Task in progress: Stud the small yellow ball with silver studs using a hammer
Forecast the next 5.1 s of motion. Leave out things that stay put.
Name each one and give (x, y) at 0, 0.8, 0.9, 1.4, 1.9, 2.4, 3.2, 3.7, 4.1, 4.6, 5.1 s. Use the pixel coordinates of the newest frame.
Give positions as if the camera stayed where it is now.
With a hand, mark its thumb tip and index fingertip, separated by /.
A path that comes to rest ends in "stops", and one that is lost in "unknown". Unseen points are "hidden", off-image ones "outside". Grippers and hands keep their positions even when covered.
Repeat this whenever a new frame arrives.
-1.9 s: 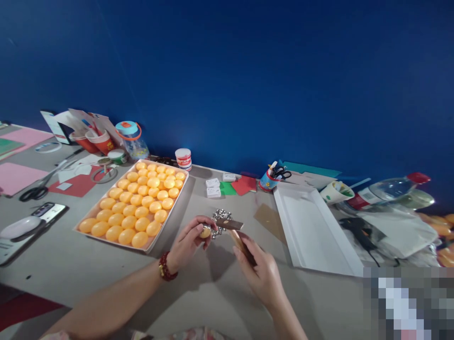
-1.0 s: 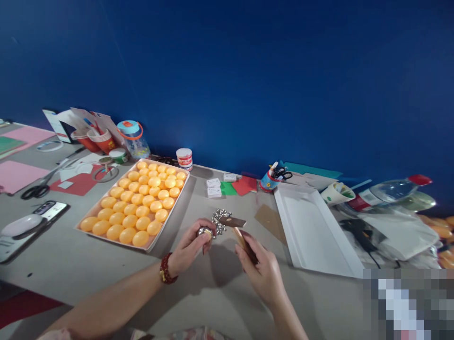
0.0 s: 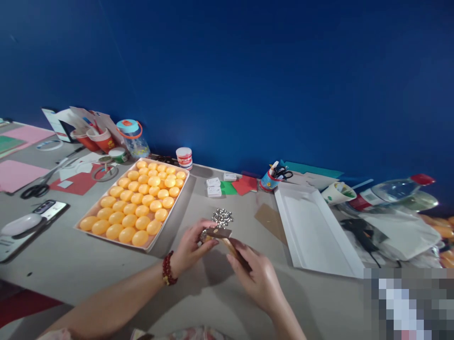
small yellow ball with silver studs: (206, 235) (209, 234) (211, 233) (208, 232) (219, 243) (214, 240) (218, 238) stops
wooden-handled hammer: (238, 255) (254, 241) (262, 241) (275, 252) (278, 258) stops
silver stud: hidden hidden hidden hidden hidden (235, 232) (232, 235) (229, 243) (227, 246) (224, 244) (223, 243)
left hand: (216, 241)/(218, 227) (211, 239)/(218, 225) (209, 235)/(217, 224) (202, 222)/(215, 230) (214, 238)/(223, 235) (210, 230)/(217, 232) (214, 239)/(221, 229) (217, 243)/(223, 230) (218, 245)/(224, 230) (218, 243)/(225, 232) (219, 244)/(226, 234)
right hand: (234, 257)/(226, 241) (252, 239)/(247, 227) (258, 234)/(254, 222) (263, 236)/(257, 225) (231, 234)/(224, 230) (237, 234)/(236, 237) (234, 238)/(234, 236) (233, 246)/(232, 246) (230, 247)/(231, 250) (228, 246)/(227, 248) (227, 244)/(227, 248)

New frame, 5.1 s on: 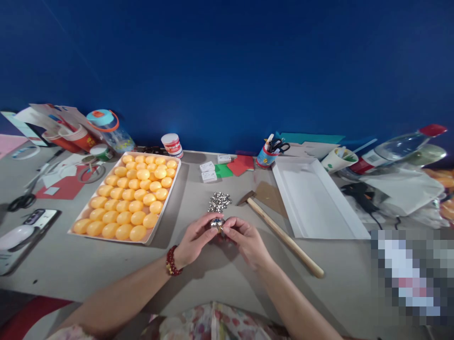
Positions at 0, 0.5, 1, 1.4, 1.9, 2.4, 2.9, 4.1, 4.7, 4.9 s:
small yellow ball with silver studs: (217, 225) (218, 225) (217, 225) (217, 226) (218, 226) (217, 226) (218, 227) (211, 218) (208, 219) (209, 221)
wooden-handled hammer: (279, 231) (279, 231) (279, 231) (279, 231) (279, 231) (279, 231) (279, 231) (275, 229) (260, 215) (254, 217)
left hand: (216, 228)/(223, 217) (216, 228)/(223, 217) (217, 229)/(223, 218) (216, 229)/(222, 218) (216, 228)/(222, 219) (217, 228)/(222, 219) (217, 229)/(222, 219) (210, 223)/(214, 208) (212, 224)/(214, 212) (213, 225)/(215, 214)
right hand: (225, 227)/(226, 230) (226, 227)/(226, 231) (226, 227)/(226, 231) (225, 227)/(226, 231) (225, 228)/(226, 232) (224, 228)/(226, 232) (224, 228)/(226, 234) (264, 216)/(258, 209) (255, 210)/(250, 204) (251, 212)/(246, 205)

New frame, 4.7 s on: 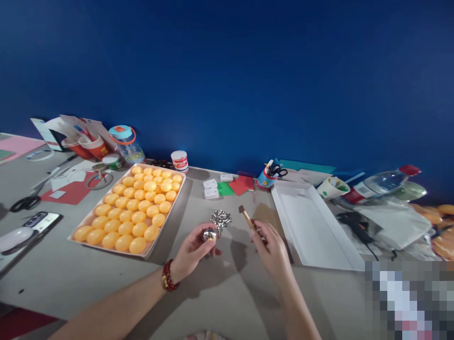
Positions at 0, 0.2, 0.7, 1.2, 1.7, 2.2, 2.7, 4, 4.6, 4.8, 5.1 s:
small yellow ball with silver studs: (209, 235) (210, 238) (207, 233) (206, 233) (207, 234) (208, 234) (207, 232) (210, 239) (219, 244) stops
wooden-handled hammer: (259, 236) (254, 237) (247, 250) (243, 252) (244, 252) (244, 251) (241, 253) (281, 255) (286, 259) stops
left hand: (214, 241)/(215, 229) (214, 242)/(217, 231) (212, 236)/(213, 225) (213, 238)/(213, 227) (214, 239)/(213, 226) (215, 240)/(213, 226) (214, 237)/(213, 225) (206, 231)/(216, 232) (218, 253)/(218, 237) (219, 258)/(223, 237) (218, 256)/(223, 239)
right hand: (254, 231)/(250, 224) (251, 232)/(246, 225) (243, 251)/(236, 240) (238, 252)/(230, 242) (236, 252)/(229, 242) (238, 251)/(231, 240) (236, 253)/(228, 242) (266, 232)/(263, 222) (228, 248)/(226, 234) (225, 251)/(225, 241) (224, 252)/(226, 240)

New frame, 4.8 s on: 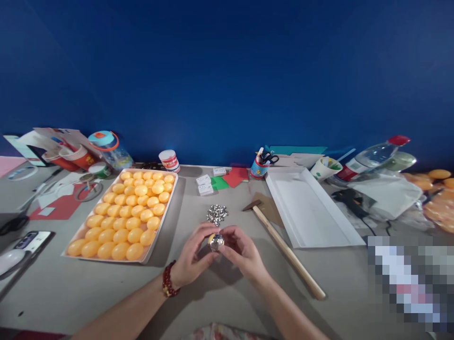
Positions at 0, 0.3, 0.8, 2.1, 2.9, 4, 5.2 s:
small yellow ball with silver studs: (216, 242) (215, 243) (216, 245) (220, 247) (220, 245) (217, 242) (205, 224)
left hand: (216, 253)/(218, 232) (216, 251)/(218, 234) (217, 255)/(216, 237) (213, 247)/(225, 243) (213, 249)/(221, 240) (215, 253)/(216, 232) (205, 232)/(207, 217)
right hand: (221, 246)/(221, 236) (220, 247)/(222, 234) (219, 249)/(220, 232) (209, 261)/(213, 239) (214, 259)/(213, 236) (217, 253)/(218, 234) (230, 222)/(229, 221)

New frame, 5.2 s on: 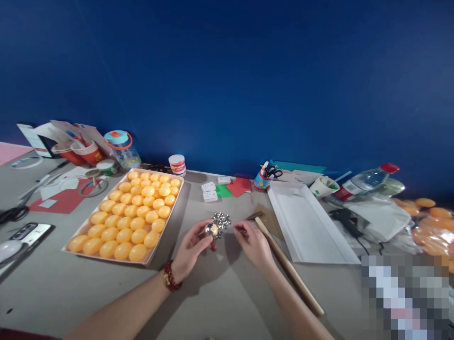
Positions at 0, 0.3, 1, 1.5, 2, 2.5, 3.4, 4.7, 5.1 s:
small yellow ball with silver studs: (211, 230) (212, 232) (216, 241) stops
silver stud: hidden hidden (236, 230) (226, 244) (223, 244) stops
left hand: (212, 238)/(213, 224) (211, 239)/(212, 224) (215, 247)/(219, 231) (221, 253)/(221, 235) stops
right hand: (235, 231)/(234, 230) (233, 224)/(231, 227) (236, 229)/(240, 232) (228, 245)/(229, 248) (226, 244)/(227, 249) (226, 243)/(227, 247) (226, 242)/(226, 247) (225, 243)/(226, 249) (224, 244)/(227, 251)

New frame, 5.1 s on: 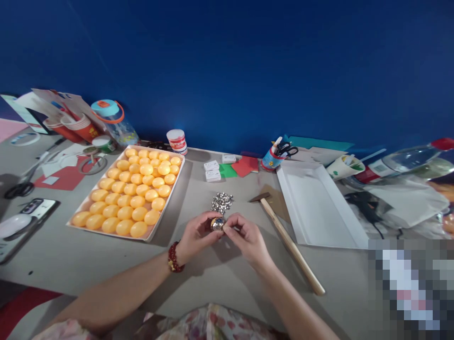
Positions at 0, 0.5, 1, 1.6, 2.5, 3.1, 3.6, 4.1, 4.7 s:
small yellow ball with silver studs: (218, 224) (219, 224) (219, 225) (219, 224) (216, 222) (211, 222) (208, 216) stops
wooden-handled hammer: (287, 237) (287, 237) (287, 237) (287, 237) (274, 224) (247, 237) (245, 239) stops
left hand: (222, 234)/(221, 218) (222, 235)/(222, 218) (221, 236)/(222, 217) (219, 233)/(222, 215) (215, 229)/(221, 214) (217, 229)/(218, 212) (215, 225)/(214, 207) stops
right hand: (225, 226)/(228, 232) (226, 226)/(229, 231) (228, 227)/(229, 224) (246, 215)/(244, 216) (272, 224)/(268, 211) (245, 240)/(238, 234) (246, 245)/(238, 235) stops

